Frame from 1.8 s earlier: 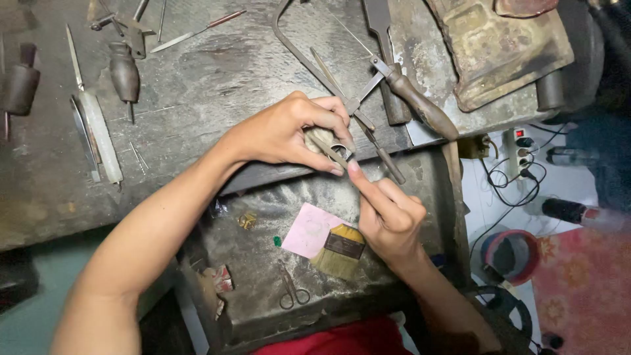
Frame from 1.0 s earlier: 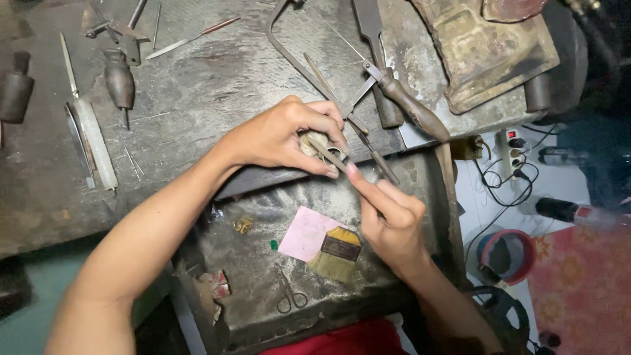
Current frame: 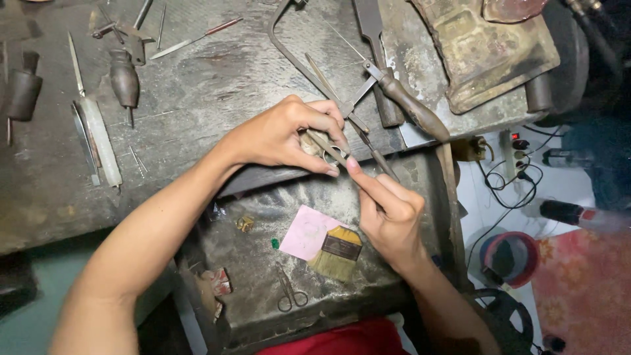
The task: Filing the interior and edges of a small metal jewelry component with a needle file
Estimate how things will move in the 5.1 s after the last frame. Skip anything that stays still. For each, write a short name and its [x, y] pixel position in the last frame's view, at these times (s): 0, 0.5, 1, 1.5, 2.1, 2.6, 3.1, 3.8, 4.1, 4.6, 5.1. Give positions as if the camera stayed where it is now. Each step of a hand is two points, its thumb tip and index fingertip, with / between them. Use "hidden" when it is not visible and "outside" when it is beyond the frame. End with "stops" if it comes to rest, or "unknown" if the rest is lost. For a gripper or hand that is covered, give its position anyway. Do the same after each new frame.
needle file: [337, 157] [342, 162] [343, 165] [349, 175] [358, 182] [370, 181] [352, 178] [339, 165] [337, 165] [336, 159] [339, 156]
right hand: [364, 178]/[347, 170] [367, 183]/[350, 175] [366, 186]/[349, 179] [371, 192]/[355, 185] [382, 199]/[367, 193] [385, 198]/[381, 186] [371, 193]/[358, 187] [368, 185]/[349, 177] [366, 181]/[345, 174] [365, 179]/[347, 169] [366, 180]/[351, 168]

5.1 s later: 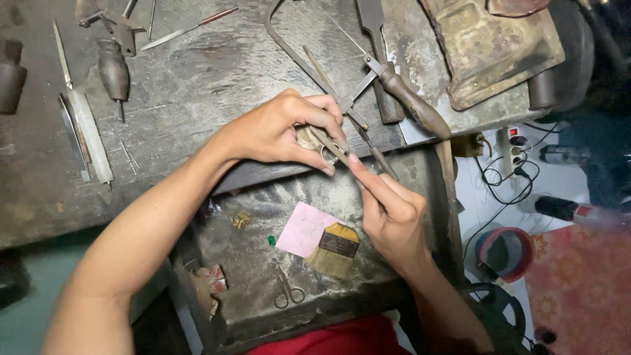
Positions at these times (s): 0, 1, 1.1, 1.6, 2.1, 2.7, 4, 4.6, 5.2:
needle file: [338, 154] [360, 177] [350, 166] [356, 171] [367, 182] [354, 171] [348, 167] [360, 176] [362, 174]
right hand: [366, 178]/[350, 166] [382, 194]/[373, 184] [375, 186]/[365, 173] [378, 190]/[369, 179] [392, 199]/[380, 190] [378, 187]/[366, 176] [367, 182]/[357, 176] [378, 191]/[367, 183] [381, 187]/[369, 181]

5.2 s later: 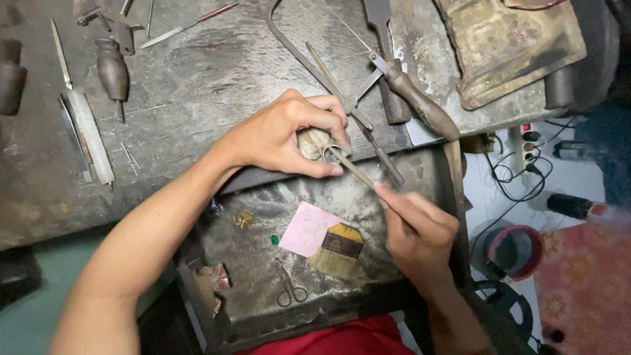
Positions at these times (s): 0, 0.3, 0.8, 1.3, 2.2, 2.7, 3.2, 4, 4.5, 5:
needle file: [364, 177] [367, 181] [370, 185] [364, 180] [366, 181] [358, 175] [348, 168] [367, 182] [365, 178] [353, 170]
right hand: [384, 191]/[371, 185] [387, 197]/[375, 188] [392, 201]/[380, 196] [384, 198]/[373, 191] [385, 197]/[374, 191] [377, 189]/[364, 182] [369, 182]/[356, 176] [389, 198]/[376, 188] [385, 197]/[373, 189] [373, 189]/[361, 181]

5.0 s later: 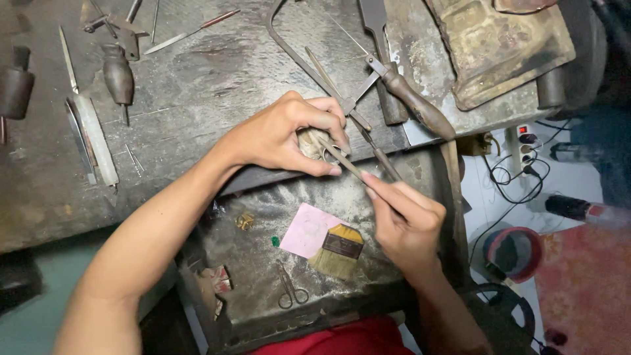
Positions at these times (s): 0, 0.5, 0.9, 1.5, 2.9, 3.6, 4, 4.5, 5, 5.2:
needle file: [352, 169] [347, 162] [350, 171] [343, 160] [347, 172] [346, 166] [356, 177] [350, 173] [371, 187] [364, 187]
right hand: [372, 186]/[360, 178] [368, 180]/[357, 173] [370, 188]/[358, 180] [368, 180]/[354, 171] [373, 186]/[353, 183] [372, 188]/[356, 175] [375, 194]/[364, 187] [373, 189]/[363, 178] [384, 212]/[385, 193] [380, 209]/[376, 190]

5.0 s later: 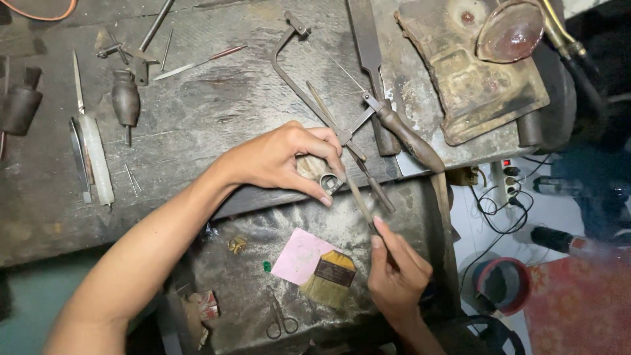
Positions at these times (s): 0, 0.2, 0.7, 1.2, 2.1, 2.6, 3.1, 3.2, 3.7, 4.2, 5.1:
needle file: [366, 213] [360, 213] [344, 197] [347, 202] [349, 199] [353, 205] [362, 206] [356, 200] [345, 190] [341, 186] [347, 192]
right hand: [378, 238]/[379, 220] [374, 235]/[371, 216] [367, 221]/[353, 209] [363, 222]/[352, 210] [368, 219]/[357, 209] [371, 226]/[360, 214] [382, 228]/[370, 213] [375, 218]/[362, 207] [368, 211]/[355, 198] [366, 210]/[353, 199] [371, 212]/[359, 200]

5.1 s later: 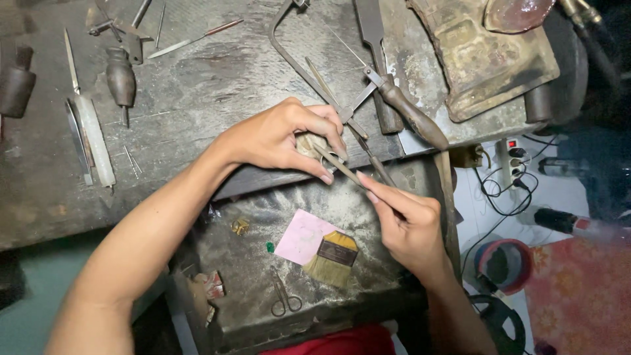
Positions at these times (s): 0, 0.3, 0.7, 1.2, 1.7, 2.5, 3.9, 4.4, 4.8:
needle file: [348, 173] [359, 183] [364, 188] [347, 173] [349, 173] [338, 168] [344, 170] [356, 183] [348, 173]
left hand: [332, 186]/[339, 159] [329, 184]/[342, 160] [330, 185]/[343, 160] [328, 185]/[342, 160] [330, 183]/[342, 158] [335, 181]/[344, 159] [338, 176]/[337, 158] stops
right hand: [373, 192]/[360, 181] [382, 205]/[371, 187] [386, 212]/[376, 192] [371, 195]/[363, 176] [371, 195]/[364, 177] [362, 193]/[353, 173] [368, 191]/[354, 178] [376, 205]/[365, 194] [369, 195]/[358, 183]

